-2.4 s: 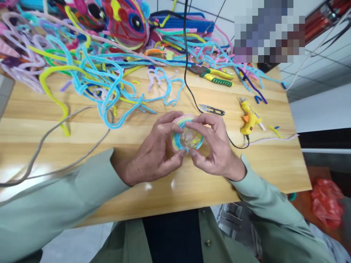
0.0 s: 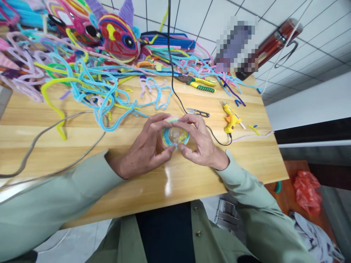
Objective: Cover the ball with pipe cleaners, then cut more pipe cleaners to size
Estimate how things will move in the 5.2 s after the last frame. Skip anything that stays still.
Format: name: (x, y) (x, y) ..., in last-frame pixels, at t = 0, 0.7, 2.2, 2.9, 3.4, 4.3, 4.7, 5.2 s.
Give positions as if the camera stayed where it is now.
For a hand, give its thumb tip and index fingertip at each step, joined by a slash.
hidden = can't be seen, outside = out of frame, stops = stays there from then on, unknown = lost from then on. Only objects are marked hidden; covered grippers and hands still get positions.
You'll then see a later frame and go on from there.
right hand: (178, 147)/(172, 125) (211, 118)/(210, 114) (217, 116)/(217, 121) (223, 116)/(223, 124) (216, 119)/(221, 120) (220, 118)/(217, 116) (208, 122)/(209, 117) (229, 111)/(231, 110)

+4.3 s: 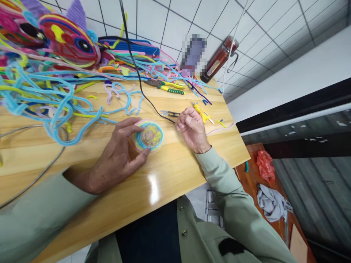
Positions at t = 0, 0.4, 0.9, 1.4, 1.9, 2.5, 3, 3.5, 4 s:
yellow hot glue gun: (203, 115) (203, 115) (203, 115) (202, 117) (208, 104) (192, 120) (189, 127) stops
left hand: (147, 148)/(145, 130) (145, 148)/(144, 131) (146, 149)/(146, 134) (149, 151)/(149, 138) (149, 153)/(150, 142) (148, 153)/(151, 138) stops
right hand: (186, 116)/(186, 115) (177, 121)/(179, 117) (194, 109)/(197, 109) (201, 117)/(206, 126) (204, 112)/(208, 112) (191, 132)/(187, 133) (185, 140)/(178, 138) stops

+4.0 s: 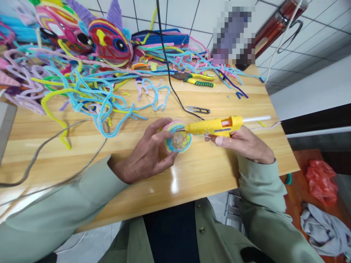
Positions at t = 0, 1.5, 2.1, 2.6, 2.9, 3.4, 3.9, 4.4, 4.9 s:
yellow hot glue gun: (217, 126) (219, 123) (223, 120) (222, 120) (222, 121) (222, 117) (225, 100) (230, 111) (216, 135)
left hand: (174, 151)/(177, 136) (173, 150)/(177, 135) (172, 149)/(177, 131) (173, 149)/(175, 130) (175, 150)/(172, 125) (175, 150)/(173, 129) stops
right hand: (213, 141)/(204, 139) (215, 137)/(209, 138) (219, 134)/(214, 136) (219, 133)/(215, 138) (219, 134)/(219, 140) (222, 127)/(213, 130) (224, 103)/(217, 106) (232, 120)/(221, 125) (222, 146)/(213, 150)

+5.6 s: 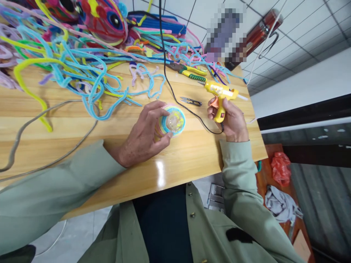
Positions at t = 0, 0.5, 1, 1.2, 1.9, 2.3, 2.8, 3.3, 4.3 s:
yellow hot glue gun: (222, 94) (214, 101) stops
left hand: (169, 134)/(171, 116) (168, 136)/(173, 122) (170, 135)/(171, 120) (169, 134)/(170, 119) (169, 134)/(172, 119) (168, 133)/(172, 119) (169, 136)/(175, 122) stops
right hand: (224, 97)/(213, 102) (216, 107)/(223, 104) (175, 136)/(176, 117) (174, 136)/(175, 118) (175, 138)/(178, 119) (173, 139)/(178, 119) (173, 135)/(179, 118) (172, 138)/(182, 110) (173, 138)/(186, 108)

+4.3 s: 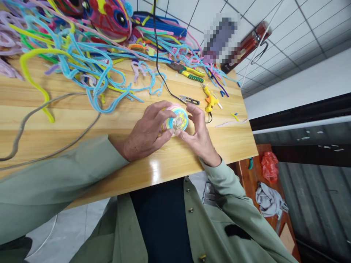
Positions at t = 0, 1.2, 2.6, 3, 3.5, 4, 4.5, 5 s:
ball wrapped in pastel pipe cleaners: (175, 120) (173, 121) (172, 119) (171, 120) (170, 121) (140, 116) stops
left hand: (170, 129)/(176, 118) (170, 129)/(178, 117) (169, 128)/(173, 114) (168, 128)/(174, 112) (176, 134)/(178, 128) (182, 143)/(186, 144) (180, 136)/(179, 144) (191, 168)/(195, 170)
right hand: (174, 132)/(186, 105) (191, 126)/(189, 128) (193, 119)/(194, 121) (200, 122)/(196, 123) (191, 133)/(195, 137) (185, 144)/(188, 144) (191, 148)/(191, 148) (168, 143)/(161, 112)

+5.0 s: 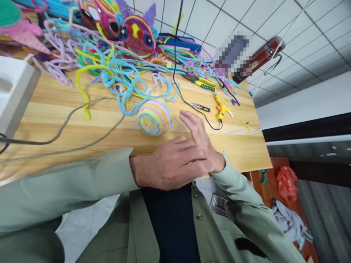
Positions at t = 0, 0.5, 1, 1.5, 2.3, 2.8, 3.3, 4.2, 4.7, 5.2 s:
ball wrapped in pastel pipe cleaners: (154, 118) (156, 118) (175, 118) (179, 117) (180, 116) (180, 117) (180, 117) (178, 113) (177, 112) (174, 114)
left hand: (203, 167)/(207, 170) (206, 164)/(208, 166) (168, 109)/(177, 101) (181, 130)/(185, 104) (182, 125)/(186, 105) (181, 126)/(187, 107) (181, 126)/(189, 107) (178, 116)/(181, 101) (178, 115)/(180, 101) (181, 122)/(177, 100)
right hand: (182, 144)/(179, 116) (159, 130)/(158, 102) (170, 138)/(176, 108) (176, 134)/(184, 103) (182, 134)/(182, 118) (184, 134)/(183, 122) (181, 136)/(179, 121) (179, 135)/(177, 125) (179, 134)/(176, 125) (178, 136)/(177, 129)

